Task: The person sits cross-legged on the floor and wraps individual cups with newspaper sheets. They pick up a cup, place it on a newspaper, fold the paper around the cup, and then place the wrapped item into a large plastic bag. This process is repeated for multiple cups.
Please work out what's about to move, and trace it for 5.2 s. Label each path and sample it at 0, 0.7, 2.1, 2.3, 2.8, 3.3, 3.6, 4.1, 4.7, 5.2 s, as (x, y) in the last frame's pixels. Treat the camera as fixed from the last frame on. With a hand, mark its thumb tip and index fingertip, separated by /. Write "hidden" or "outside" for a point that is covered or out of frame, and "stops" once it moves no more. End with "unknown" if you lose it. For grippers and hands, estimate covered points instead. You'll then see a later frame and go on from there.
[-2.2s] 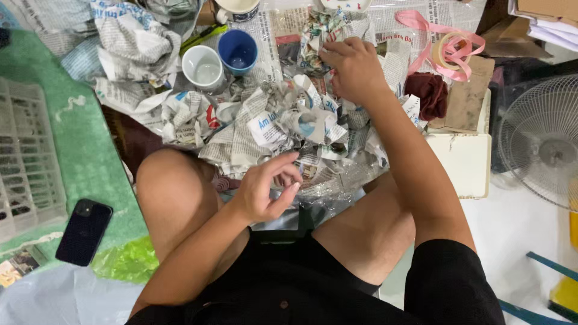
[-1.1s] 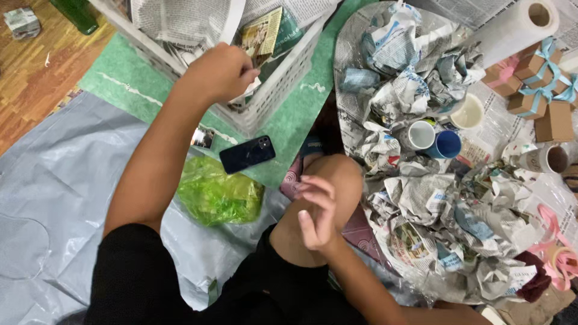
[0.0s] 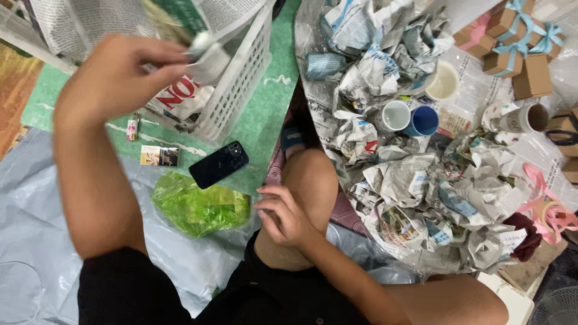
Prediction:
white patterned cup: (393, 116) (393, 116) (393, 116) (393, 116) (393, 116) (393, 116) (393, 116) (393, 116) (391, 106) (427, 145)
newspaper sheet with light blue panel: (188, 32) (358, 230) (375, 238) (360, 232) (358, 236) (355, 205) (338, 202) (298, 228) (303, 219) (310, 228)
left hand: (185, 72)/(189, 55) (338, 219)/(346, 208) (326, 188)/(327, 178) (329, 199)/(331, 192) (347, 206)/(341, 181) (303, 183)/(301, 184) (287, 185)/(283, 182) (291, 192)/(288, 184) (304, 188)/(285, 182) (313, 191)/(296, 183)
right hand: (260, 211)/(258, 203) (379, 232)/(372, 212) (380, 253)/(435, 245) (358, 240)/(388, 222) (363, 231)/(372, 226) (395, 230)/(400, 224) (384, 207)/(415, 196) (388, 124)/(417, 96) (381, 117)/(405, 104) (410, 164)/(452, 128)

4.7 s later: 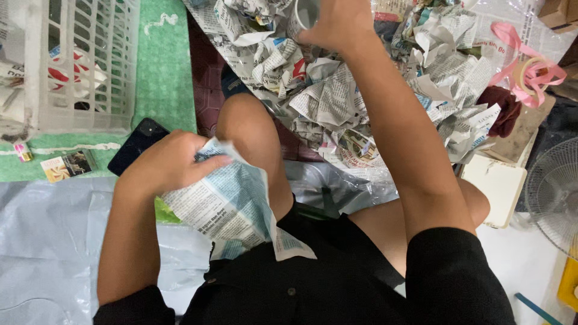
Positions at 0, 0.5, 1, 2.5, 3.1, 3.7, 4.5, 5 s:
white patterned cup: (305, 18) (302, 75) (268, 164) (257, 161) (261, 176) hidden hidden hidden
newspaper sheet with light blue panel: (230, 203) (247, 211) (252, 219) (245, 236) (257, 221) (255, 211) (243, 207) (243, 222)
left hand: (225, 166)/(207, 166) (242, 163)/(223, 160) (234, 159)/(237, 149) (250, 183)/(243, 138) (251, 186)/(252, 141) (254, 211)/(262, 180) (244, 200)/(246, 172) (246, 227)/(223, 199)
right hand: (301, 38)/(323, 9) (302, 104)/(333, 31) (278, 177)/(285, 134) (263, 186)/(261, 118) (279, 148)/(262, 144) (268, 199)/(264, 154) (260, 213)/(252, 183) (269, 209)/(267, 201)

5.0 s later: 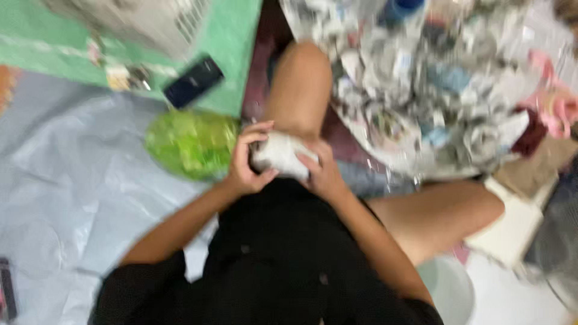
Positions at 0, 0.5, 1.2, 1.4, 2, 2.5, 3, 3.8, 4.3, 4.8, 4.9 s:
newspaper sheet with light blue panel: (283, 154) (277, 177) (297, 167) (313, 143) outside (385, 6) (374, 11) (376, 17) stops
left hand: (280, 166)/(268, 133) (240, 174)/(265, 148) (265, 153)/(282, 133) (294, 134)/(303, 112) (382, 13)/outside (384, 26)/outside (374, 30)/outside (280, 97)/(282, 88) outside outside outside
right hand: (293, 171)/(299, 155) (307, 221)/(329, 170) (340, 193)/(373, 138) (293, 168)/(330, 118) (377, 133)/(400, 103) (378, 136)/(399, 116) (372, 134)/(390, 115) (302, 149)/(302, 127) (251, 166)/(246, 140) (246, 164)/(239, 142) (245, 167)/(238, 144)

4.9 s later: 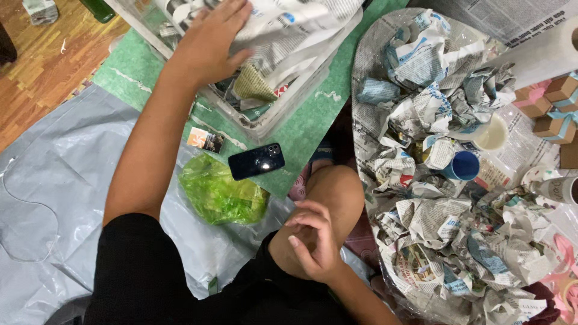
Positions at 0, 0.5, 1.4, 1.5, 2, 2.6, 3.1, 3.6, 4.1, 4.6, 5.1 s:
newspaper sheet with blue headline: hidden hidden (192, 85) (186, 94) (388, 257) (389, 256) (421, 245) (418, 220) (376, 231) (361, 212) (336, 251)
large folded newspaper: (275, 27) (231, 10) stops
left hand: (243, 40)/(233, 4) (199, 60)/(199, 45) (157, 66)/(145, 62) (146, 80)/(138, 78) (352, 273)/(356, 275) (363, 256)/(363, 250) (401, 255)/(400, 242) (373, 229)/(365, 210) (366, 232)/(367, 220) (335, 143)/(335, 138) (357, 202)/(358, 186)
right hand: (294, 237)/(299, 219) (278, 243)/(281, 223) (277, 249)/(283, 230) (281, 248)/(287, 228) (383, 264)/(386, 242) (389, 272)/(395, 269) (412, 277)/(416, 276) (420, 284)/(422, 273) (400, 278)/(395, 277) (439, 252)/(438, 251) (461, 173)/(493, 149)

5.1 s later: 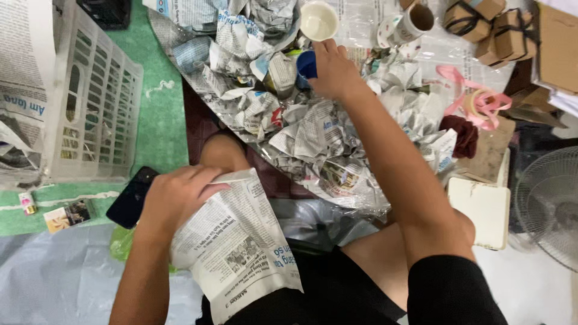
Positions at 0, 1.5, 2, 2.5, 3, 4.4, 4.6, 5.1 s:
blue cup: (307, 69) (219, 183) (205, 173) (214, 183) (223, 188) hidden hidden hidden
newspaper sheet with blue headline: (237, 242) (231, 225) (221, 221) (228, 226) (238, 219) (225, 191) (213, 183) (222, 189)
left hand: (223, 185)/(214, 171) (185, 170)/(189, 162) (207, 196)/(199, 165) (217, 201)/(204, 169) (215, 192)/(205, 172) (230, 191)/(202, 156) (216, 174)/(199, 145) (226, 195)/(203, 167)
right hand: (308, 78)/(313, 36) (228, 199)/(228, 160) (224, 195)/(216, 154) (235, 201)/(218, 162) (240, 189)/(221, 171) (237, 191)/(221, 176) (226, 176)/(207, 147) (241, 186)/(216, 165)

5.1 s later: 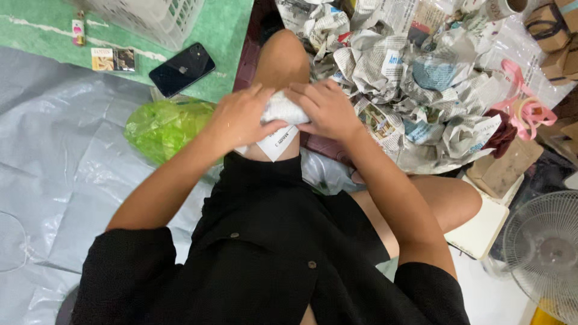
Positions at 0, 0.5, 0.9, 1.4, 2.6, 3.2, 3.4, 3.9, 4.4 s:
newspaper sheet with blue headline: (281, 116) (288, 140) (289, 142) (317, 154) (410, 59) (413, 2) (399, 6) (374, 43) hidden
left hand: (283, 122)/(272, 88) (282, 155)/(290, 137) (293, 162)/(272, 126) (305, 173)/(296, 133) (400, 60)/(403, 39) (386, 43)/(380, 15) (386, 55)/(380, 21) (383, 73)/(382, 43) (300, 74)/(311, 68)
right hand: (295, 122)/(287, 89) (294, 153)/(303, 110) (303, 152)/(317, 110) (354, 171)/(354, 161) (405, 76)/(444, 28) (407, 24)/outside (388, 25)/outside (370, 54)/(381, 27) (355, 33)/outside

